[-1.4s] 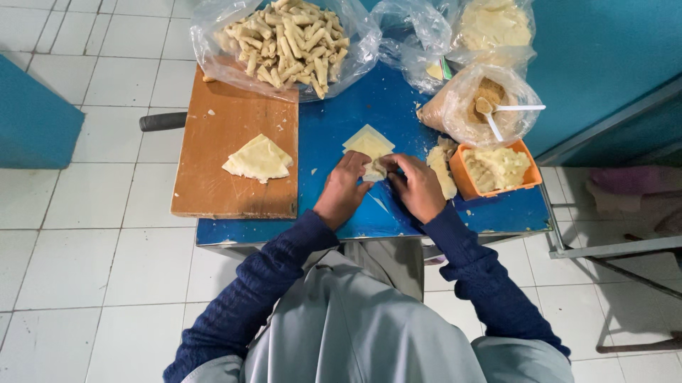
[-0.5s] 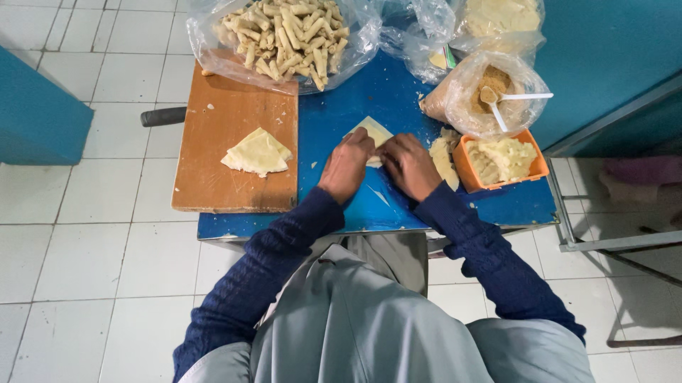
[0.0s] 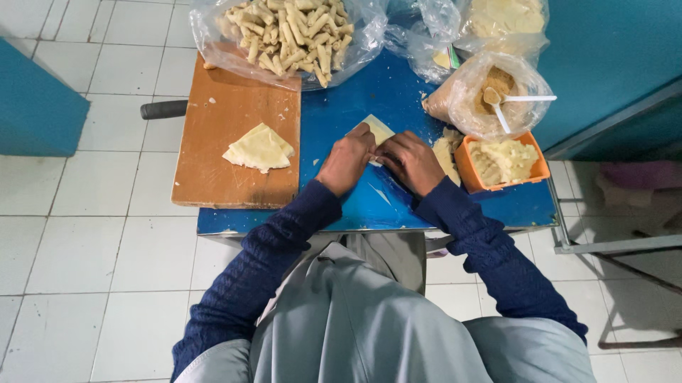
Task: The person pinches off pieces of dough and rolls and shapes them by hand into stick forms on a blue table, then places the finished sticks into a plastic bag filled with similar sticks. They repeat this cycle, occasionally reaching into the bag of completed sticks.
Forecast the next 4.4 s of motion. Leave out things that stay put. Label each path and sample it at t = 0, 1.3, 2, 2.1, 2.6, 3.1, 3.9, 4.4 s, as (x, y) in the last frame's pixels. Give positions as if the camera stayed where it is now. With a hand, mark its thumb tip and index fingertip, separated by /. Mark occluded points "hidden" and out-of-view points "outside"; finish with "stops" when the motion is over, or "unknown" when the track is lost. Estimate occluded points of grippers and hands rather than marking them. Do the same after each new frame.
thin dough wrapper (rolled into a stick): (375, 161) (369, 143) (369, 132) (377, 117) (373, 157) (377, 167) (386, 183) (387, 185)
left hand: (376, 150)/(376, 146) (357, 185)/(370, 161) (362, 186)/(374, 161) (362, 187)/(374, 161) (368, 154)/(370, 149) (366, 167)/(366, 164) (381, 183)/(382, 180) (383, 187)/(384, 180)
right hand: (375, 157)/(378, 150) (387, 151)/(367, 124) (365, 128)/(346, 94) (366, 113)/(356, 76) (381, 163)/(376, 134) (401, 174)/(419, 129) (404, 185)/(406, 177) (393, 192)/(401, 187)

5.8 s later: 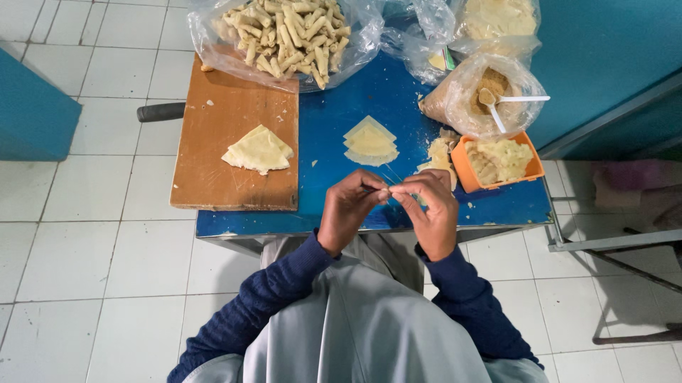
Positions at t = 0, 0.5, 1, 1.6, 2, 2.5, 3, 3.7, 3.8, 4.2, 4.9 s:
thin dough wrapper (rolled into a stick): (386, 191) (372, 183) hidden hidden hidden hidden hidden hidden hidden hidden hidden
thin dough wrapper (rolled into a stick): (371, 146) (371, 146) (371, 146) (371, 146) (378, 144) (380, 175) (366, 182) stops
white plastic spoon: (493, 112) (493, 112) (493, 112) (491, 110) (494, 116) (504, 111) (395, 178) (390, 189) (397, 186) (506, 106) (490, 116)
left hand: (387, 194)/(383, 190) (357, 183)/(352, 173) (344, 148)/(335, 123) (352, 126)/(356, 121) (364, 128)/(367, 112) (374, 151)/(367, 148) (346, 193)/(339, 162) (354, 191)/(350, 164) (355, 192)/(352, 165) (358, 204)/(355, 173) (362, 203)/(358, 179)
right hand: (394, 193)/(397, 188) (373, 185)/(374, 173) outside (493, 115)/(502, 111) (509, 118)/(507, 114) (525, 124)/(518, 116) (426, 186)/(419, 180) (427, 200)/(413, 190) (431, 198)/(420, 188) (523, 127)/(522, 114) (393, 190)/(396, 180)

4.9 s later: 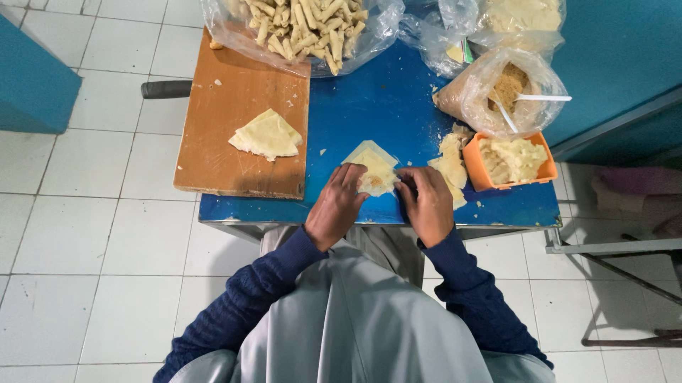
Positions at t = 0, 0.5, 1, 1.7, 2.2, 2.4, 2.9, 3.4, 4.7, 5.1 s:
thin dough wrapper (rolled into a stick): (375, 178) (375, 177) (374, 178) (372, 182) (370, 173) (370, 176) (372, 176) (374, 175) (374, 172) (369, 160)
left hand: (367, 195)/(364, 170) (369, 197)/(365, 171) (369, 198)/(366, 171) (369, 199)/(367, 172) (363, 172)/(364, 167) (362, 173)/(364, 172) (363, 171)/(363, 171) (362, 172)/(362, 172) (360, 169)/(359, 163) (356, 192)/(364, 171)
right hand: (399, 183)/(403, 173) (396, 180)/(397, 175) (399, 180)/(404, 179) (388, 193)/(385, 180) (381, 171)/(386, 168) (380, 176)/(378, 169) (380, 179)/(379, 168) (379, 179)/(383, 163) (387, 181)/(380, 165) (385, 168)/(368, 141)

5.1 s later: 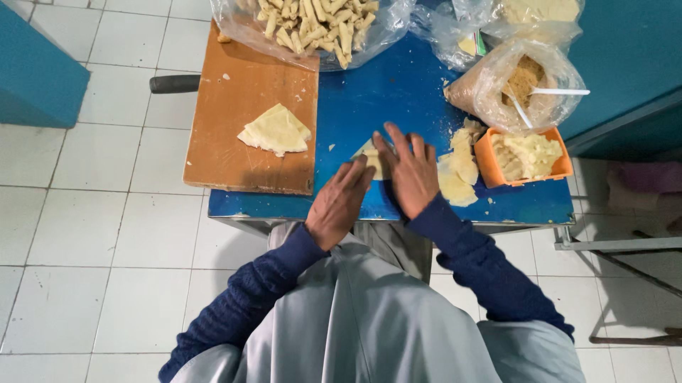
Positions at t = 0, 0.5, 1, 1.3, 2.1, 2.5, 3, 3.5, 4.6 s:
white plastic spoon: (519, 109) (519, 109) (519, 109) (521, 113) (521, 107) (487, 125) (529, 103) (531, 107) (399, 167)
left hand: (364, 188)/(373, 167) (372, 193)/(377, 170) (372, 194)/(381, 175) (366, 178)/(362, 164) (357, 169)/(349, 158) (356, 171)/(350, 160) (355, 168)/(352, 160) (353, 165)/(356, 156) (360, 158)/(361, 145)
right hand: (393, 163)/(377, 136) (382, 151)/(360, 126) outside (528, 92)/(534, 93) (542, 116)/(537, 109) (508, 139)/(502, 130) (545, 113)/(543, 108) (558, 125)/(553, 117) (427, 179)/(417, 167)

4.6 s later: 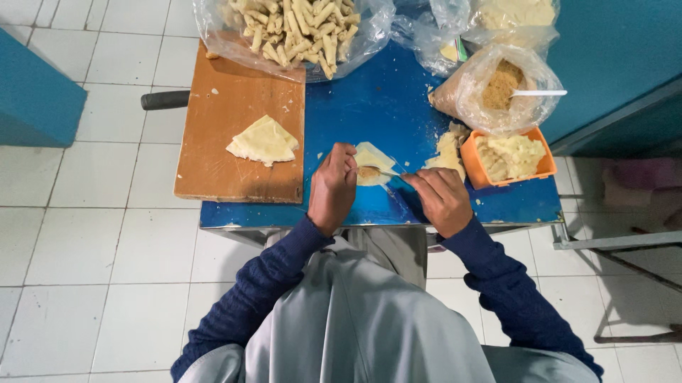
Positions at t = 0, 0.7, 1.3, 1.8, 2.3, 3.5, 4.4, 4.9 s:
thin dough wrapper (rolled into a stick): (371, 168) (371, 168) (371, 166) (370, 169) (366, 171) (364, 148) hidden hidden
thin translucent dough wrapper: hidden hidden hidden hidden hidden (368, 162) (368, 162) (407, 155)
white plastic spoon: (389, 172) (501, 100) stops
left hand: (351, 165)/(351, 153) (357, 178)/(359, 161) (356, 177)/(360, 161) (361, 176)/(362, 169) (359, 179)/(362, 167) (352, 185)/(362, 168) (348, 162)/(349, 152) (400, 146)/(393, 144)
right hand: (418, 183)/(407, 172) (433, 175)/(424, 168) (381, 186)/(385, 164) (380, 172)/(380, 166) (373, 173)/(373, 164) (384, 155)/(366, 132) outside (511, 104)/(519, 104)

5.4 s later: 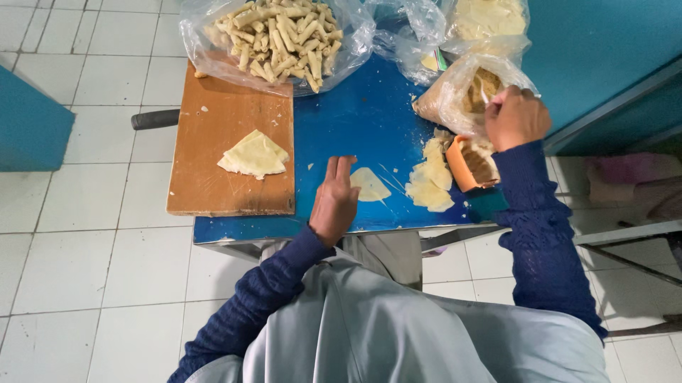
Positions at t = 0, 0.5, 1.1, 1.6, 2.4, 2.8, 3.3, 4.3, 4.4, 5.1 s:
white plastic spoon: (486, 100) (492, 106) (501, 108) (392, 168) (377, 185) (475, 133) (492, 108) stops
left hand: (353, 190)/(353, 159) (350, 193)/(358, 163) (347, 194)/(342, 159) (339, 193)/(332, 163) (338, 189)/(335, 166) (347, 190)/(348, 168) (349, 193)/(351, 178) (353, 190)/(355, 188) (352, 188)/(353, 186) (357, 184)/(355, 183)
right hand: (490, 97)/(499, 96) (507, 109)/(510, 116) (518, 107)/(519, 108) (414, 173)/(411, 169) (395, 184)/(396, 183) (494, 143)/(493, 141) (409, 195)/(398, 187) (375, 190)/(372, 184) (374, 187)/(372, 181) (364, 190)/(367, 183)

